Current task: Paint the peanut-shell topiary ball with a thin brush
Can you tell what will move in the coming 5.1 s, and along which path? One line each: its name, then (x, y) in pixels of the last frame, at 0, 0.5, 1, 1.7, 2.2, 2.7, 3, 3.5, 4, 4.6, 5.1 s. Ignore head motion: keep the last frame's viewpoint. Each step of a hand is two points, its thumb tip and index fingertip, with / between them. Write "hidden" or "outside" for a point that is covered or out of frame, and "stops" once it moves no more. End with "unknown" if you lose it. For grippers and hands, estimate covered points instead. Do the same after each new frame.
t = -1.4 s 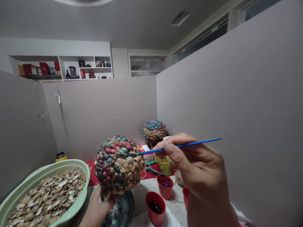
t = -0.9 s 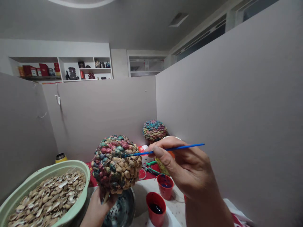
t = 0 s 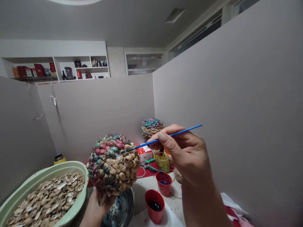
partly painted peanut-shell topiary ball: (113, 164) (113, 165) (113, 165) (105, 164) stops
thin blue paintbrush: (162, 139) (164, 139) (162, 138) (163, 137) (154, 139) (154, 139) (162, 136) (163, 136) (161, 139) stops
left hand: (114, 193)/(114, 184) (113, 193)/(114, 188) (114, 195)/(114, 189) (107, 185)/(105, 190) (107, 189)/(105, 190) (105, 184)/(105, 188) (107, 189)/(104, 190) (102, 185)/(104, 190) (107, 192)/(103, 191) (104, 191)/(102, 191) (104, 187)/(104, 188)
right hand: (157, 134)/(155, 142) (159, 132)/(159, 141) (154, 132)/(156, 141) (157, 129)/(158, 139) (152, 131)/(153, 141) (149, 133)/(149, 143) (158, 129)/(159, 138) (157, 129)/(158, 138) (152, 135)/(155, 144) (153, 131)/(153, 140) (152, 135)/(150, 141)

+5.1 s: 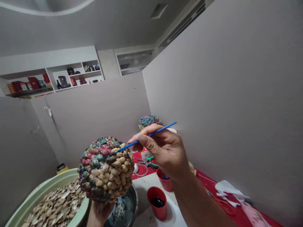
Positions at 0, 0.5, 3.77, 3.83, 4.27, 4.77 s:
partly painted peanut-shell topiary ball: (106, 170) (104, 169) hidden hidden (113, 168) (117, 167)
thin blue paintbrush: (143, 138) (144, 138) (157, 136) (157, 136) (157, 142) (161, 141)
right hand: (136, 136)/(135, 142) (140, 135)/(140, 138) (152, 132)/(152, 136) (152, 133)/(152, 137) (151, 138)/(153, 141) (151, 140)/(153, 143)

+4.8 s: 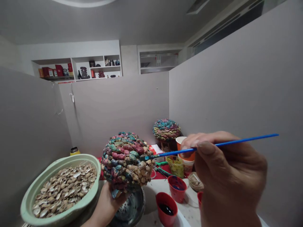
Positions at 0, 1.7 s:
thin blue paintbrush: (211, 146) (241, 144)
left hand: (128, 190)/(124, 179) (124, 191)/(122, 187)
right hand: (196, 141)/(196, 146) (221, 138)/(222, 143)

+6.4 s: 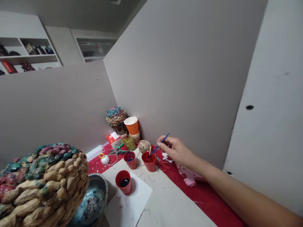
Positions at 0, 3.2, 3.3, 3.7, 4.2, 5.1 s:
thin blue paintbrush: (159, 146) (90, 163) (88, 165) (92, 163) (93, 167) (89, 164)
right hand: (156, 143)/(158, 147) (80, 163)/(75, 169) (77, 166)/(71, 173) (82, 164)/(76, 172) (81, 167)/(77, 177) (74, 161)/(76, 172)

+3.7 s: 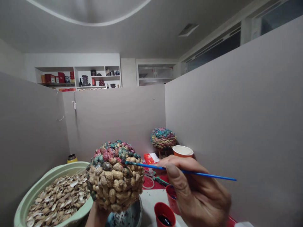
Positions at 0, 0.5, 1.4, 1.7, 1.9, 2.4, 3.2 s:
thin blue paintbrush: (178, 170) (183, 175) (178, 170) (181, 168) (179, 169) (180, 170) (188, 168)
left hand: (99, 187)/(110, 182) (103, 190)/(112, 183) (107, 190)/(113, 181) (107, 191)/(113, 183) (113, 199)/(116, 185) (115, 199)/(117, 190) (114, 200)/(115, 186)
right hand: (165, 166)/(162, 170) (166, 168)/(166, 174) (165, 161)/(162, 170) (171, 160)/(168, 167) (167, 165)/(163, 169) (166, 167)/(163, 169) (176, 162)/(173, 168)

